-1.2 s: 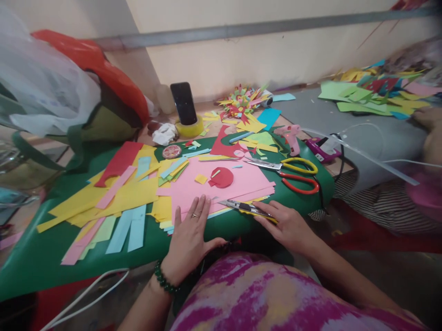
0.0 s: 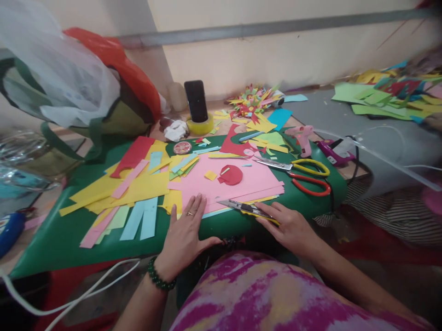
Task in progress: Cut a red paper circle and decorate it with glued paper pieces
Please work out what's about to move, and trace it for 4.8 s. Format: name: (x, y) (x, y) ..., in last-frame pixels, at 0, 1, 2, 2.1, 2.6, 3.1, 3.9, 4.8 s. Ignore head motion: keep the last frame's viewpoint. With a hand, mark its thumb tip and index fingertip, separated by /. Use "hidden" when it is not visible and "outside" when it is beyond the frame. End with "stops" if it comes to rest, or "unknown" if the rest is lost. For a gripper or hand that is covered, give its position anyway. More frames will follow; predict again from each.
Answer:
yellow and black utility knife: (247, 210) (234, 213) (223, 216) (223, 216) (222, 216) (228, 223) (267, 168) hidden
left hand: (220, 236)/(208, 197) (212, 239)/(197, 197) (201, 241)/(189, 201) (201, 240)/(188, 200) (200, 241)/(192, 203) (199, 238)/(192, 203) (208, 203)/(214, 202) (223, 168)/(220, 159)
right hand: (259, 216)/(253, 204) (246, 220)/(240, 207) (237, 223)/(231, 210) (237, 223)/(232, 210) (234, 223)/(228, 208) (239, 224)/(231, 215) (265, 175)/(265, 164) (237, 159)/(236, 160)

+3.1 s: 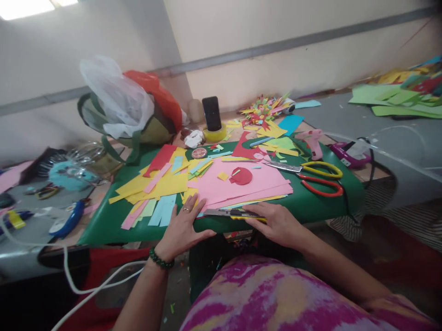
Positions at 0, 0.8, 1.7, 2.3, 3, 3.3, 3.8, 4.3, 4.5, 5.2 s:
yellow and black utility knife: (236, 214) (277, 169) hidden hidden hidden hidden (266, 157) stops
narrow pink paper strip: hidden hidden (230, 164) (210, 161) (208, 150) stops
left hand: (211, 231)/(206, 200) (220, 200)/(225, 200) (233, 168)/(230, 161) (206, 153)/(203, 147) (199, 147)/(196, 140) (199, 148)/(198, 136) (212, 147)/(215, 146) (210, 147)/(213, 144) stops
right hand: (247, 219)/(241, 211) (273, 176)/(273, 167) (245, 160)/(244, 162) (213, 157)/(214, 158) (212, 157)/(218, 156) (211, 159)/(219, 159) (210, 157)/(220, 158) (211, 164)/(218, 165) (209, 160)/(219, 165) (215, 168)/(220, 163)

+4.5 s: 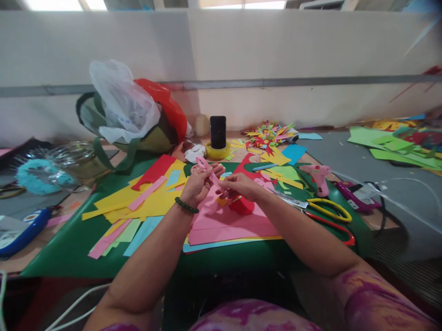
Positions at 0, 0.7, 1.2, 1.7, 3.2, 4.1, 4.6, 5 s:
narrow pink paper strip: (210, 173) (211, 173) (213, 171) (208, 168) (226, 197) (223, 196) (216, 188) (212, 189)
left hand: (213, 168)/(217, 163) (214, 169)/(217, 164) (215, 165)/(218, 164) (222, 169)/(222, 166) (237, 182)/(239, 188) (233, 181)/(238, 187) (229, 173)/(225, 177) (230, 174)/(226, 175)
right hand: (212, 182)/(222, 189) (217, 192)/(224, 187) (218, 189)/(221, 182) (217, 189)/(217, 177) (226, 168)/(229, 165) (227, 166)/(232, 164) (233, 171)/(232, 162) (308, 212)/(303, 214)

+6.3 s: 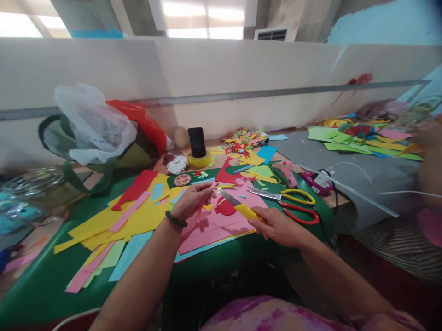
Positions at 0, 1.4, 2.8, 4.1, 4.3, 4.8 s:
yellow and black utility knife: (242, 209) (238, 210) (266, 193) (261, 189) stops
narrow pink paper strip: (204, 198) (207, 197) (204, 184) (197, 180) (194, 187) (204, 182)
left hand: (220, 187)/(219, 188) (220, 189)/(220, 198) (213, 184)/(214, 188) (195, 171)/(201, 186) (192, 172)/(197, 176) (207, 181)/(208, 184)
right hand: (247, 219)/(255, 226) (240, 221)/(247, 228) (272, 192)/(272, 192) (206, 183)/(203, 186) (200, 193)/(199, 199) (205, 177)/(207, 179)

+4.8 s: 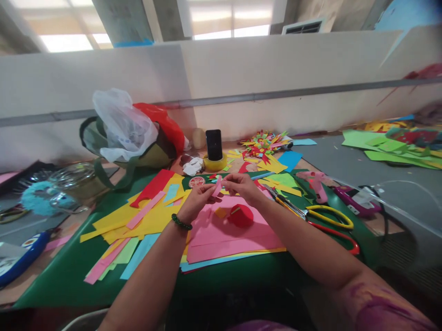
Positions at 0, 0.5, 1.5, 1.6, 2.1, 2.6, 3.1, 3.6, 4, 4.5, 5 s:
narrow pink paper strip: (218, 188) (220, 190) (215, 183) (216, 181) (213, 185) (215, 183) (224, 197) (223, 192) stops
left hand: (222, 187)/(222, 190) (222, 187)/(225, 191) (220, 184)/(215, 180) (222, 185)/(216, 184) (219, 182)/(214, 185) (224, 188)/(220, 194) (230, 198)/(226, 206) (231, 197)/(228, 200) (226, 195)/(224, 200) (230, 195)/(225, 196) (230, 197)/(225, 198)
right hand: (220, 183)/(222, 185) (223, 182)/(226, 182) (221, 182)/(226, 179) (222, 179)/(228, 178) (215, 190)/(219, 184) (220, 180)/(223, 174) (219, 188)/(219, 183) (221, 184)/(222, 180) (221, 184)/(223, 183) (222, 183)/(225, 181) (223, 179)/(224, 178)

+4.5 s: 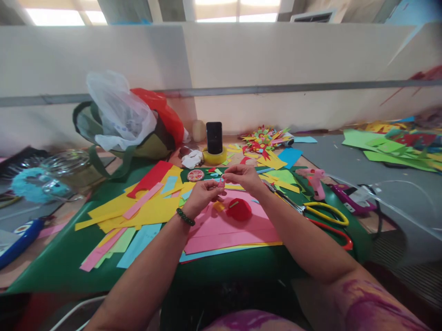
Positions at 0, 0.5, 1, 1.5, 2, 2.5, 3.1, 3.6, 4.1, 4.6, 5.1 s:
left hand: (230, 189)/(224, 189) (229, 190)/(223, 191) (219, 188)/(221, 190) (221, 188)/(223, 190) (223, 191)/(226, 191) (222, 189)/(221, 187) (222, 194)/(227, 194) (223, 186)/(228, 189) (225, 185)/(224, 183) (221, 180)/(221, 180) (222, 180)/(221, 181)

